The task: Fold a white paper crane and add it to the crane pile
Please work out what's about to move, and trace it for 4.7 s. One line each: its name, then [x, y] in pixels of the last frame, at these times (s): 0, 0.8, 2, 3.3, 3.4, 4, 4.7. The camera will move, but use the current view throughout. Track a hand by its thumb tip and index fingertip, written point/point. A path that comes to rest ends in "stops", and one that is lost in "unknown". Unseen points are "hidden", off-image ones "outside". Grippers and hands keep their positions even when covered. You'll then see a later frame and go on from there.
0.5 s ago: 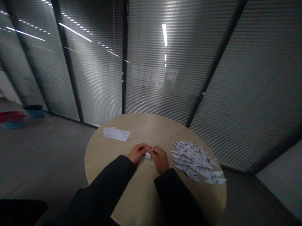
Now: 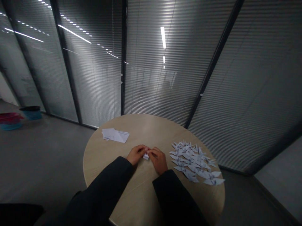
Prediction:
white paper crane: [146, 156] [146, 156] [147, 152] [149, 149] [149, 148] [150, 147] [149, 145]
left hand: [149, 149]/[149, 151] [149, 150]/[150, 151] [150, 152]/[146, 143] [147, 149]/[143, 142] [146, 148]/[143, 142] [145, 146]/[143, 142] [143, 144]/[139, 141]
right hand: [148, 151]/[146, 155] [148, 151]/[146, 155] [151, 149]/[148, 149] [154, 146]/[153, 151] [154, 146]/[154, 149] [156, 146]/[156, 148] unknown

